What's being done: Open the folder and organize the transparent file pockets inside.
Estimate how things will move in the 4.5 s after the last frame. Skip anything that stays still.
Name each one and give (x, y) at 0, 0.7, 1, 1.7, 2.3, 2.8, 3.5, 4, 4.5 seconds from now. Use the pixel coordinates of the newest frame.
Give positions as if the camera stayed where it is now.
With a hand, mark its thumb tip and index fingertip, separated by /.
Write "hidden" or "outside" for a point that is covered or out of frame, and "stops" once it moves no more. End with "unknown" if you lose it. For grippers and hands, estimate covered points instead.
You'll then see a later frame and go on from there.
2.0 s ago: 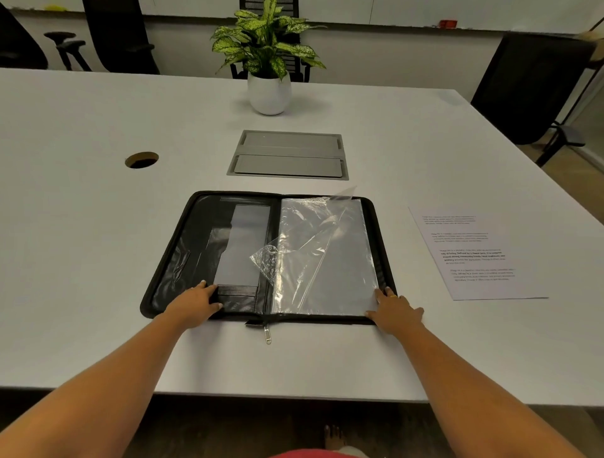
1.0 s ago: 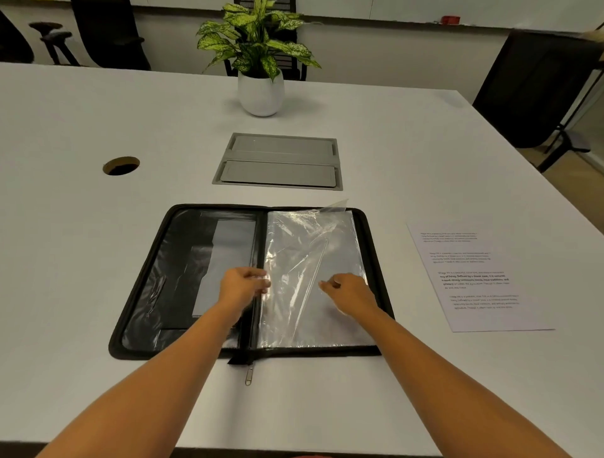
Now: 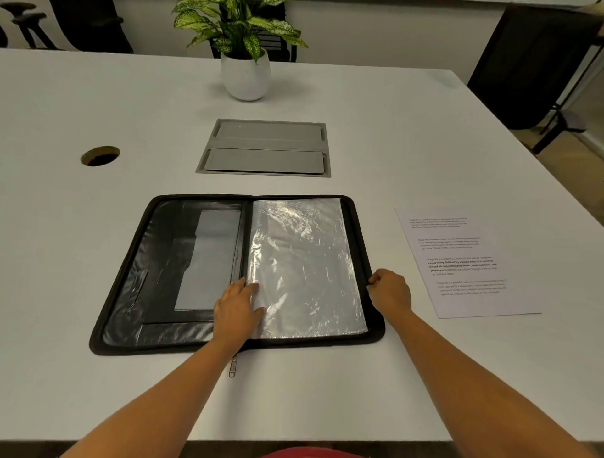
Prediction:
black zip folder with blue stripe: (244, 269) (245, 269) (246, 267) (259, 255) (285, 259) (284, 260) (292, 264) (295, 268) (291, 265)
transparent plastic file pocket: (305, 265) (305, 265) (305, 265) (303, 276) (296, 288) (294, 289) (290, 298) (295, 299) (289, 301)
left hand: (262, 304)/(256, 280) (261, 302)/(256, 273) (271, 307)/(260, 274) (246, 296)/(234, 270) (224, 332)/(215, 305) (220, 333)/(211, 307) (219, 338)/(202, 312) (233, 335)/(211, 320) (312, 335)/(301, 301)
right hand: (374, 286)/(371, 282) (370, 285)/(357, 280) (367, 287)/(358, 285) (335, 330)/(344, 327) (270, 355)/(278, 355) (347, 332)/(358, 329) (315, 359)/(332, 369) (330, 362)/(346, 372) (366, 330)/(369, 306)

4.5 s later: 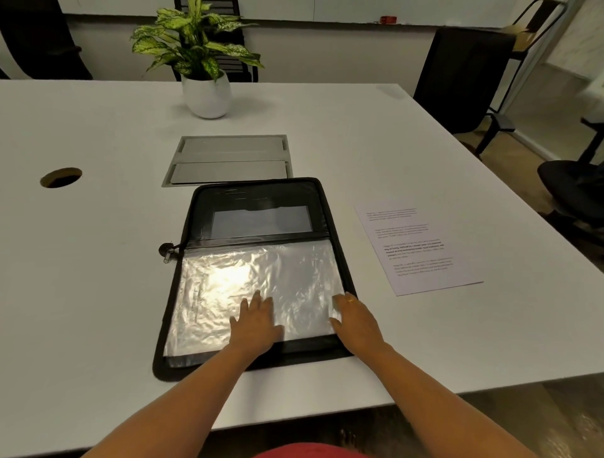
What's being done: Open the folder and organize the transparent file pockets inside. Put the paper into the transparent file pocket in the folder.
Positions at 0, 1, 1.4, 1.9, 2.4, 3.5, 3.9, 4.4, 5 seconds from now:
printed white paper: (411, 244) (411, 244) (411, 244) (410, 245) (409, 250) (413, 220) (413, 231) (411, 248) (419, 251)
left hand: (281, 324)/(269, 294) (290, 326)/(276, 305) (339, 297)/(324, 280) (398, 260)/(377, 258) (398, 247)/(380, 254) (371, 231)/(375, 226) (362, 242)/(361, 234) (345, 291)/(328, 289) (326, 289)/(323, 293)
right hand: (330, 312)/(332, 291) (340, 303)/(341, 306) (375, 296)/(381, 301) (450, 266)/(466, 255) (462, 262)/(467, 261) (447, 250)/(450, 236) (449, 241)/(447, 237) (440, 252)/(442, 246) (447, 258)/(449, 253)

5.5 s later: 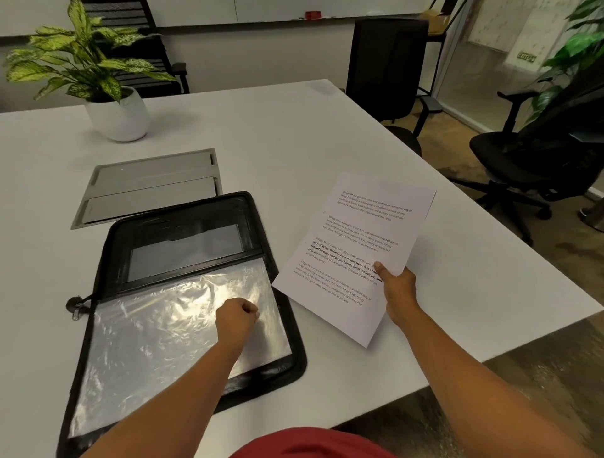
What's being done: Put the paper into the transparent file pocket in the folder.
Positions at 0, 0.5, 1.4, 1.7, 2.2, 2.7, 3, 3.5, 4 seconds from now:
printed white paper: (357, 255) (352, 260) (352, 258) (352, 259) (327, 266) (315, 258) (317, 255) (309, 261) (308, 265)
left hand: (252, 313)/(256, 313) (294, 323)/(267, 322) (271, 323)/(261, 329) (272, 333)/(265, 327) (276, 332)/(261, 327) (272, 337)/(262, 328) (272, 339)/(264, 331) (272, 344)/(268, 338) (273, 349)/(269, 342)
right hand: (375, 264)/(379, 257) (370, 268)/(375, 261) (370, 268)/(375, 260) (367, 268)/(372, 261) (349, 262)/(353, 253) (333, 259)/(337, 252) (332, 261)/(337, 255) (327, 272)/(328, 268) (322, 277)/(324, 273)

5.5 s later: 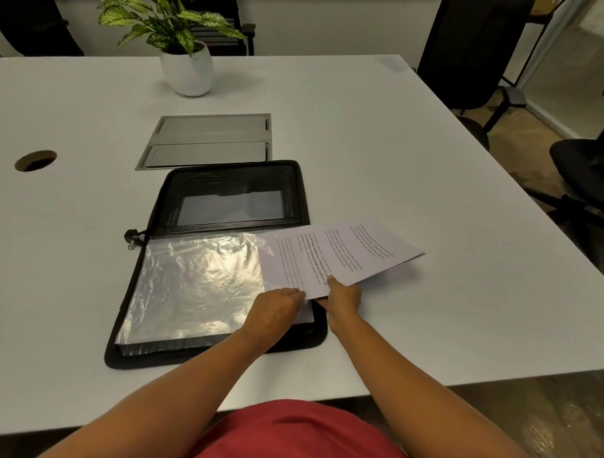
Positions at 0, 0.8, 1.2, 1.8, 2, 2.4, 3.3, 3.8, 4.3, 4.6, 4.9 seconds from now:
printed white paper: (327, 257) (295, 265) (276, 269) (250, 276) (237, 279) (212, 279) stops
left hand: (293, 320)/(296, 311) (295, 317)/(295, 310) (293, 321)/(291, 317) (294, 330)/(293, 322) (294, 332)/(294, 318) (302, 294)/(303, 285) (228, 277)/(227, 272) (204, 301)/(203, 286) (194, 298)/(195, 278) (185, 296)/(183, 268) (184, 301)/(182, 272)
right hand: (327, 278)/(335, 268) (331, 282)/(339, 271) (336, 286)/(340, 278) (324, 279)/(328, 270) (317, 270)/(311, 274) (302, 262)/(291, 274) (303, 300)/(303, 298) (305, 317)/(306, 308) (294, 297)/(293, 295) (236, 352)/(239, 337) (237, 351)/(240, 341)

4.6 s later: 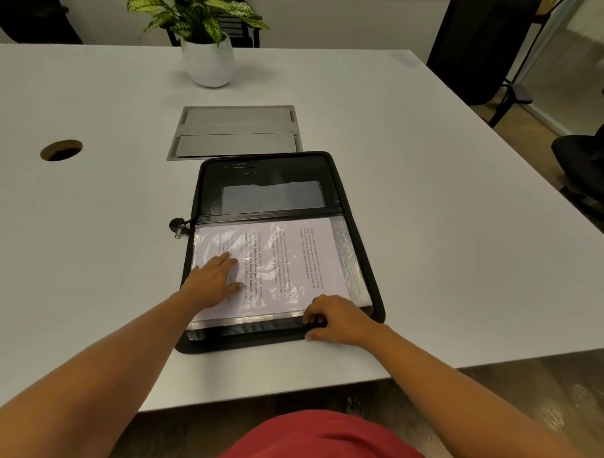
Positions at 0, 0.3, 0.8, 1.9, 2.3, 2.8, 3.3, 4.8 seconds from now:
black zip folder with blue stripe: (272, 241) (272, 239) (289, 233) (285, 232) (282, 234) (281, 236) (274, 238) (270, 238)
printed white paper: (267, 268) (266, 269) (307, 263) (330, 238) (334, 234) (337, 233) (339, 219) (348, 233)
transparent plastic file pocket: (277, 268) (270, 270) (313, 259) (339, 226) (342, 221) (345, 220) (344, 209) (353, 228)
left hand: (242, 282)/(235, 255) (243, 287)/(235, 259) (255, 276)/(247, 251) (267, 275)/(259, 275) (273, 265)/(263, 271) (248, 258)/(236, 249) (265, 268)/(245, 268) (163, 280)/(131, 292)
right hand: (305, 334)/(303, 320) (303, 333)/(302, 324) (377, 278)/(374, 279) (391, 246)/(389, 249) (388, 246)/(389, 241) (381, 268)/(383, 270) (393, 241)/(390, 244) (394, 256)/(397, 241)

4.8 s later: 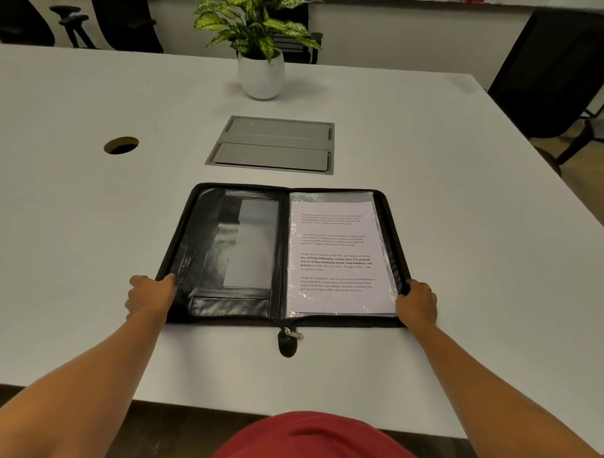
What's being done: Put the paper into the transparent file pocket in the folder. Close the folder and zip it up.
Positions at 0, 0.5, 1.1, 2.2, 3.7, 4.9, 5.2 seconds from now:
black zip folder with blue stripe: (282, 253) (281, 252) (335, 261) (347, 258) (345, 259) (324, 260) (317, 259)
left hand: (173, 278)/(144, 285) (150, 208)/(142, 235) (318, 204)/(316, 224) (278, 330)/(282, 323) (279, 325)/(276, 321) (237, 331)/(233, 322) (235, 334)/(232, 325)
right hand: (405, 295)/(412, 279) (387, 291)/(396, 285) (361, 214)/(343, 211) (402, 323)/(411, 310) (301, 327)/(302, 330) (344, 384)/(341, 365) (347, 328)/(345, 329)

